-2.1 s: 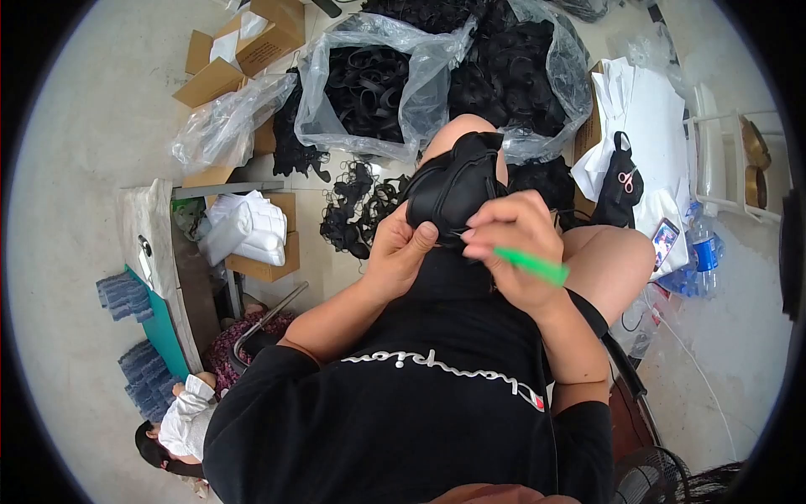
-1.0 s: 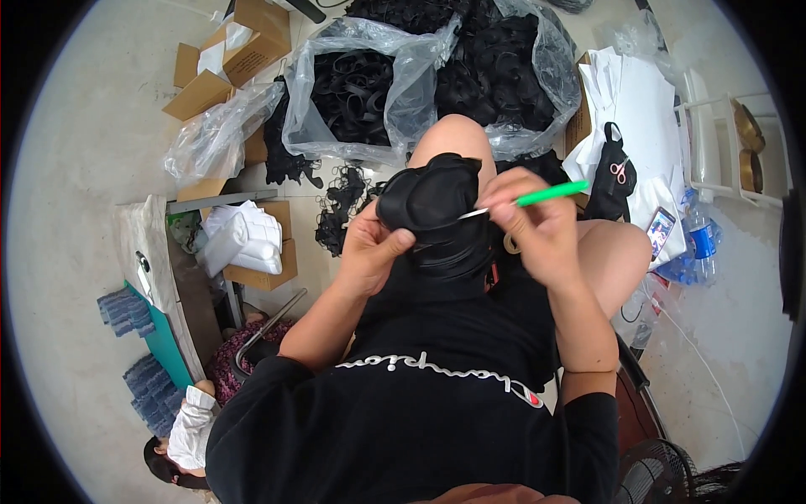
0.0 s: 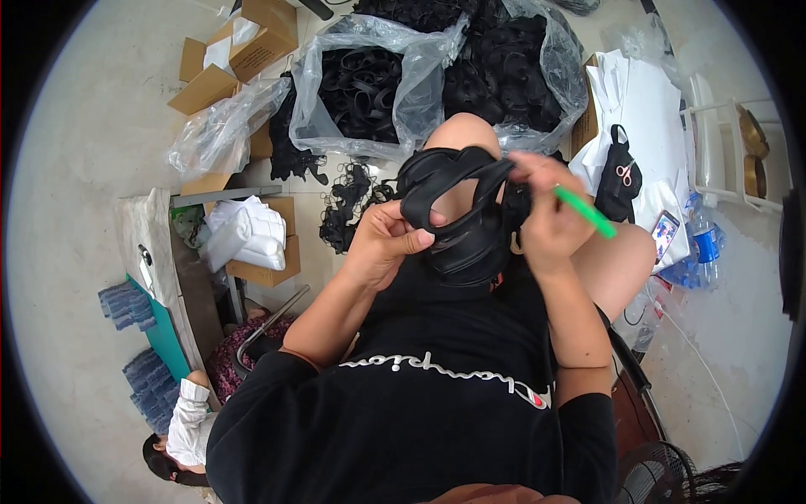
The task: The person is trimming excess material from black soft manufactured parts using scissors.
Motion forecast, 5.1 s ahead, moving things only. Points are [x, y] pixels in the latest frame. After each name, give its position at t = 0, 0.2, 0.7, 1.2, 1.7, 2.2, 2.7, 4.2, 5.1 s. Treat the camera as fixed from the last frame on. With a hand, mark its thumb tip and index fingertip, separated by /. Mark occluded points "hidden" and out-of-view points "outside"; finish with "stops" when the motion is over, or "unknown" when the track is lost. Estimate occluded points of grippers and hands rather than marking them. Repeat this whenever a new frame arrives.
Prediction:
green-handled trimming knife: [579, 208] [626, 169] [635, 162] [718, 274] [583, 199] [575, 211] [532, 232] [556, 240] [500, 297]
bunch of black molded rubber parts: [451, 202] [437, 183] [422, 200] [411, 188] [392, 189] [395, 189] [433, 205] [459, 201] [457, 191]
black rubber offcut: hidden [537, 143] [535, 157] [697, 367] hidden hidden hidden hidden hidden
left hand: [430, 239]/[434, 216] [392, 227]/[390, 206] [349, 198]/[373, 167] [380, 167]/[424, 147] [375, 214]/[412, 143] [380, 211]/[414, 140] [393, 174]/[434, 150] [424, 223]/[453, 208] [436, 222]/[454, 203]
right hand: [536, 170]/[529, 165] [605, 140]/[593, 135] [613, 148]/[599, 143] [699, 326]/[694, 322] [551, 200]/[549, 201] [537, 214]/[525, 210] [487, 221]/[484, 203] [514, 223]/[504, 212] [478, 228]/[474, 221]

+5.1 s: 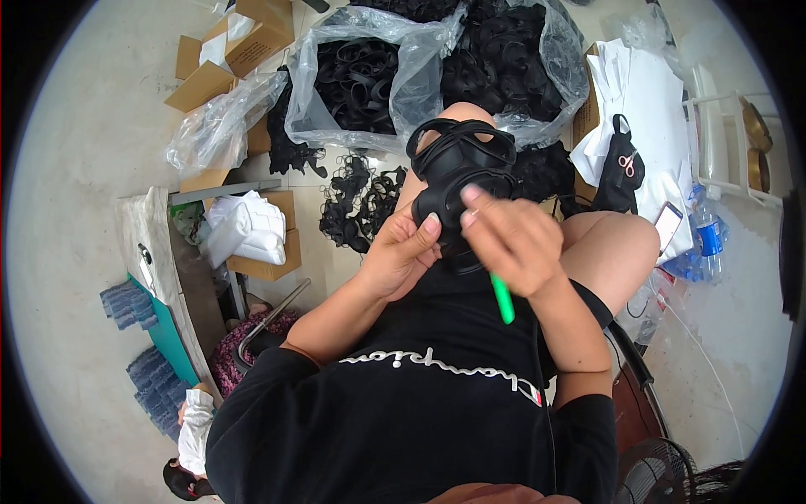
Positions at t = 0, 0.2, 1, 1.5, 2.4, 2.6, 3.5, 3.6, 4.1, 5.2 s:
green-handled trimming knife: [500, 292] [636, 161] [540, 210] [505, 266] [650, 163] [625, 164] [653, 215] [655, 223] [647, 155] [550, 218]
bunch of black molded rubber parts: [456, 183] [443, 184] [441, 180] [450, 179] [430, 178] [445, 191] [431, 174] [432, 181] [438, 201] [425, 211]
black rubber offcut: hidden hidden hidden hidden [539, 155] [533, 168] [531, 195] [525, 199] [536, 228] hidden
left hand: [434, 214]/[454, 195] [396, 208]/[413, 194] [425, 236]/[428, 206] [439, 239]/[440, 216] [346, 208]/[369, 188] [389, 171]/[452, 147] [469, 213]/[419, 143] [467, 206]/[403, 142] [481, 281]/[477, 170] [483, 281]/[449, 161]
right hand: [478, 221]/[474, 214] [618, 129]/[612, 122] [486, 219]/[484, 213] [460, 248]/[463, 239] [632, 143]/[626, 138] [600, 151]/[589, 147] [632, 215]/[625, 206] [632, 228]/[623, 222] [619, 149]/[615, 148] [507, 207]/[506, 204]

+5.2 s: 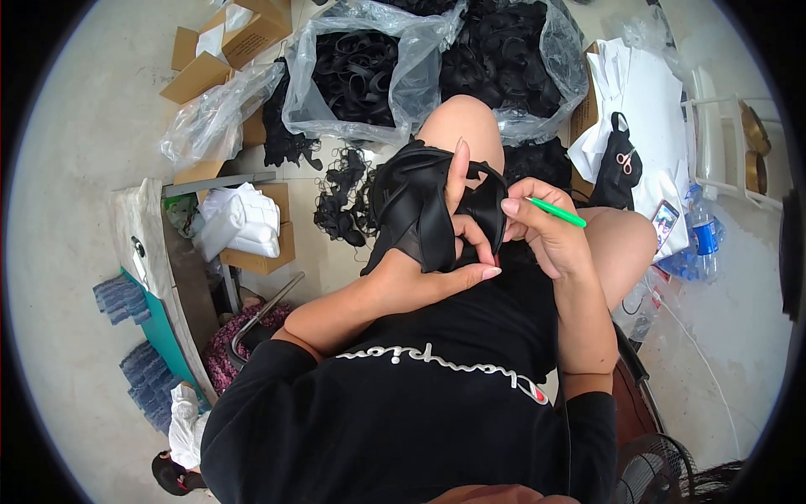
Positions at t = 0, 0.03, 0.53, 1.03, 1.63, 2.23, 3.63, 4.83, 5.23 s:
green-handled trimming knife: [552, 210] [552, 211] [575, 207] [650, 214] [637, 194] [624, 175] [556, 183] [484, 196] [474, 209]
bunch of black molded rubber parts: [426, 202] [425, 202] [437, 201] [449, 190] [461, 176] [463, 189] [425, 204] [427, 189] [427, 191]
left hand: [484, 273]/[452, 151] [484, 273]/[451, 150] [458, 256]/[461, 156] [426, 230]/[441, 200] [436, 190]/[452, 186] [424, 202]/[458, 194] [397, 108]/[411, 114] [407, 156]/[414, 156] [411, 154]/[419, 151]
right hand: [509, 199]/[507, 196] [509, 199]/[508, 196] [531, 185]/[530, 184] [654, 194]/[653, 187] [632, 231]/[645, 229] [615, 157]/[615, 162] [531, 158]/[521, 156] [452, 171]/[455, 163] [449, 179]/[450, 169]

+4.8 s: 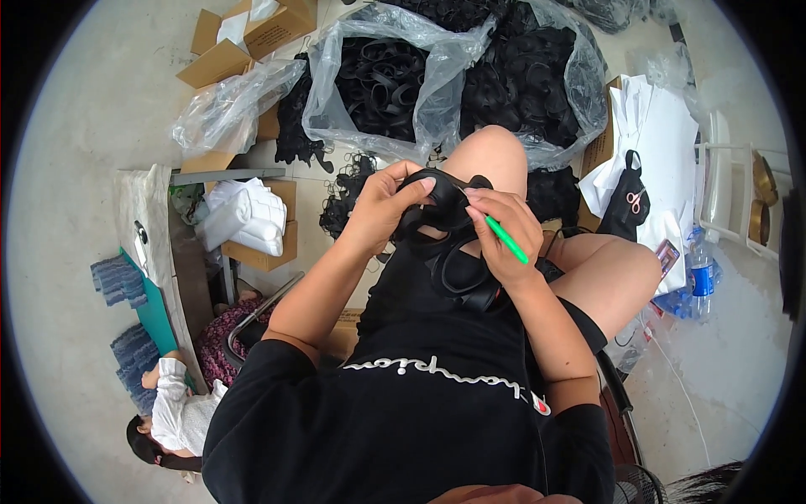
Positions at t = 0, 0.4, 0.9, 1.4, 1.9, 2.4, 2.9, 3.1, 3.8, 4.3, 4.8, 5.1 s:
green-handled trimming knife: [502, 236] [491, 246] [496, 233] [535, 234] [573, 197] [489, 242] [622, 160] [637, 156] [492, 218] [537, 236] [518, 262] [495, 279]
bunch of black molded rubber parts: [447, 220] [448, 223] [457, 225] [477, 234] [494, 221] [452, 215] [490, 215] [480, 224] [449, 223] [485, 249] [465, 255] [459, 240]
black rubber ring part: hidden hidden hidden hidden hidden hidden [572, 158] [629, 105] hidden hidden hidden hidden
left hand: [431, 184]/[437, 184] [436, 183]/[444, 181] [440, 190]/[447, 191] [458, 189]/[482, 187] [427, 215]/[431, 211] [430, 223]/[418, 228] [391, 237]/[377, 241] [377, 232]/[364, 234] [386, 241]/[382, 203] [452, 216]/[463, 207] [280, 266]/[302, 235] [367, 241]/[362, 185]
right hand: [474, 206]/[479, 200] [470, 213]/[474, 205] [477, 211]/[479, 202] [496, 208]/[508, 208] [552, 167]/[562, 177] [473, 209]/[473, 200] [607, 124]/[616, 138] [621, 114]/[631, 134] [468, 201]/[483, 190] [511, 183]/[519, 190] [481, 260]/[511, 246] [477, 247]/[501, 256]

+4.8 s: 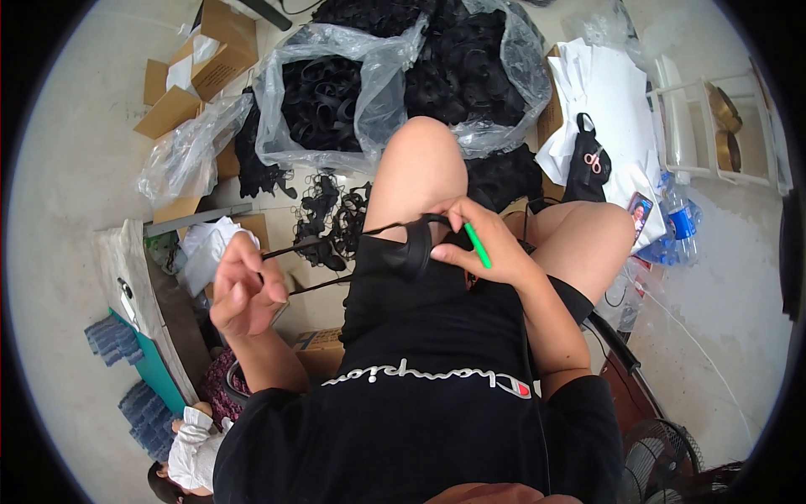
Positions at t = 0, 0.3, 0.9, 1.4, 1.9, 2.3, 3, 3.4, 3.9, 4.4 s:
green-handled trimming knife: [476, 243] [450, 262] [491, 240] [463, 238] [442, 233] [490, 190] [505, 188] [493, 193] [526, 121] [467, 114]
bunch of black molded rubber parts: [416, 246] [405, 232] [411, 216] [397, 219] [393, 225] [411, 240] [425, 208] [438, 197] [418, 201] [407, 199]
black rubber ring part: hidden hidden hidden hidden hidden hidden hidden [440, 175] [506, 94] hidden
left hand: [242, 289]/[258, 258] [320, 252]/[308, 201] [402, 215]/[402, 210] [400, 220]/[400, 208] [397, 222]/[393, 214] [395, 258]/[415, 214] [385, 248]/[382, 249] [369, 245]/[365, 251] [351, 203]/[345, 178] [385, 189]/[371, 164]
right hand: [439, 249]/[465, 229] [426, 236]/[449, 238] [453, 212]/[457, 200] [428, 221]/[435, 214] [422, 220]/[427, 214] [444, 194]/[442, 200] [478, 160]/[490, 167] [463, 169]/[473, 166] [509, 103]/[521, 106] [419, 96]/[411, 99]

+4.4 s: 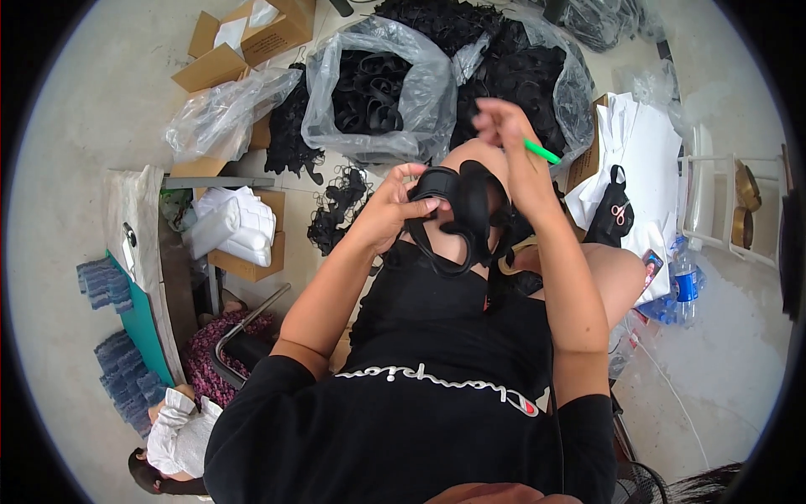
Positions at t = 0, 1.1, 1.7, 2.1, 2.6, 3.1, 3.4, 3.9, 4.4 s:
green-handled trimming knife: [538, 150] [502, 246] [529, 249] [579, 209] [525, 258] [607, 205] [619, 194] [489, 88] [521, 229]
bunch of black molded rubber parts: [456, 214] [464, 213] [467, 251] [489, 215] [479, 233] [478, 234] [428, 229] [448, 210] [462, 217]
black rubber ring part: hidden hidden hidden hidden hidden [571, 189] [588, 164] [402, 71] hidden
left hand: [438, 199]/[428, 171] [460, 212]/[461, 192] [462, 206]/[482, 206] [423, 232]/[434, 232] [447, 270]/[444, 267] [420, 272]/[417, 270] [396, 248]/[405, 228] [423, 243]/[423, 232] [422, 212]/[443, 198]
right hand: [500, 122]/[487, 121] [483, 226]/[489, 214] [493, 226]/[512, 231] [552, 180]/[566, 192] [516, 250]/[521, 248] [584, 177]/[594, 187] [604, 166]/[612, 183] [457, 91]/[482, 86] [483, 209]/[515, 215]

